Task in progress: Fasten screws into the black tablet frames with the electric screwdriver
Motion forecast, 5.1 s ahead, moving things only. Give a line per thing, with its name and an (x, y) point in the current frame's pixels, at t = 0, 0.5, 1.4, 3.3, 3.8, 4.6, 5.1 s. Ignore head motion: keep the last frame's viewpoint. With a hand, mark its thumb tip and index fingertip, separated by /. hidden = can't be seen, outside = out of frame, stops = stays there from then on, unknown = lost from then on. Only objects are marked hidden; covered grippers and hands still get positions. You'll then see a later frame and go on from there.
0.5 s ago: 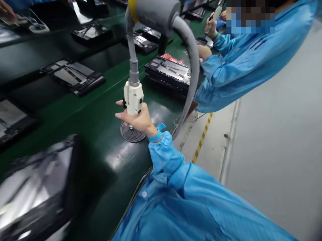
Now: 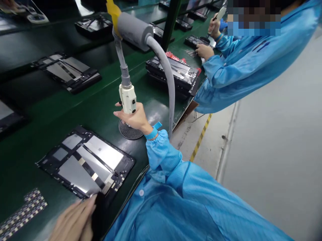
white electric screwdriver: (128, 99) (133, 92) (1, 155) (130, 102) (121, 106) outside outside
strip of small circuit boards: (23, 213) (23, 213) (23, 213) hidden hidden (19, 213) (10, 217)
right hand: (111, 113)/(116, 107) (104, 110)/(108, 102) outside (109, 118)/(112, 110) (105, 124)/(109, 116) outside outside

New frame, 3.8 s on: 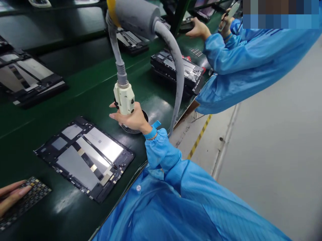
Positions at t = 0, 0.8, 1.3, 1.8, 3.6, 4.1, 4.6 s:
white electric screwdriver: (124, 99) outside outside (2, 141) (55, 159) (46, 143) (138, 90)
black tablet frame: hidden outside outside outside outside (23, 127) (85, 154)
strip of small circuit boards: hidden (24, 196) (19, 197) (10, 200) (13, 203) stops
right hand: (107, 116)/(111, 109) outside outside outside (47, 175)/(52, 167) (52, 161)/(61, 151) (118, 104)/(121, 98)

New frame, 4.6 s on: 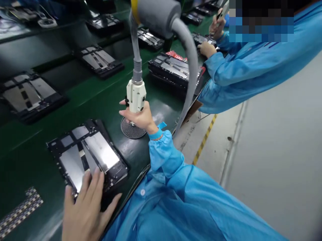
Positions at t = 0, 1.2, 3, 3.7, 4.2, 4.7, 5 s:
white electric screwdriver: (136, 96) (130, 89) (32, 146) (135, 90) (124, 98) (118, 98) (21, 120)
strip of small circuit boards: (20, 213) (20, 213) (20, 213) hidden hidden (12, 216) (12, 216)
right hand: (116, 111)/(120, 105) (98, 113)/(100, 103) (8, 181)/(13, 167) (112, 108)/(117, 101) (107, 115)/(111, 108) (100, 115)/(104, 106) outside/(14, 145)

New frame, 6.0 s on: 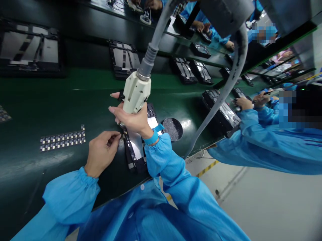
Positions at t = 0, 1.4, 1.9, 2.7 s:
white electric screwdriver: (136, 93) (127, 95) (125, 93) (131, 94)
right hand: (105, 106)/(112, 97) (108, 111)/(109, 104) stops

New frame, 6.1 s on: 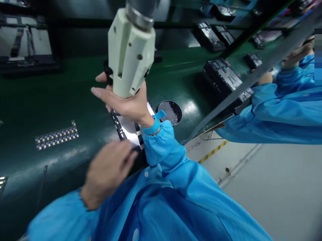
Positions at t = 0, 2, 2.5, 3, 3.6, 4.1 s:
white electric screwdriver: (131, 54) (198, 87) (186, 86) (184, 86) (113, 81) (100, 89)
black tablet frame: (25, 42) hidden (133, 127) (131, 130) stops
right hand: (90, 89)/(94, 79) (176, 91)/(177, 91) (167, 91)/(169, 86) (166, 90)/(169, 83) (80, 105)/(86, 87) (76, 110)/(81, 100)

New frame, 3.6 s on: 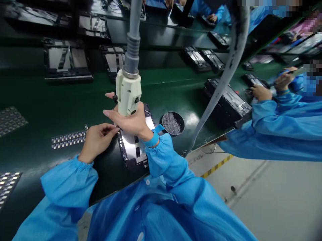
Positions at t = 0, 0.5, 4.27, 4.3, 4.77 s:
white electric screwdriver: (128, 93) (115, 99) (185, 102) (188, 100) (141, 89)
left hand: (118, 129)/(115, 131) (120, 127)/(116, 126) (106, 148)/(107, 141) (106, 148)/(107, 141) (122, 143)/(123, 141)
right hand: (99, 111)/(105, 97) (94, 116)/(97, 108) (167, 106)/(170, 99) (168, 105)/(170, 98) (114, 100)/(120, 93)

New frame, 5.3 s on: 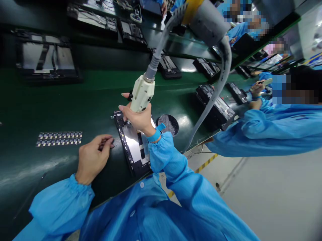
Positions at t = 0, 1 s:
white electric screwdriver: (142, 94) (130, 99)
left hand: (112, 138)/(111, 136) (122, 128)/(117, 131)
right hand: (118, 104)/(122, 105) (105, 112)/(109, 101)

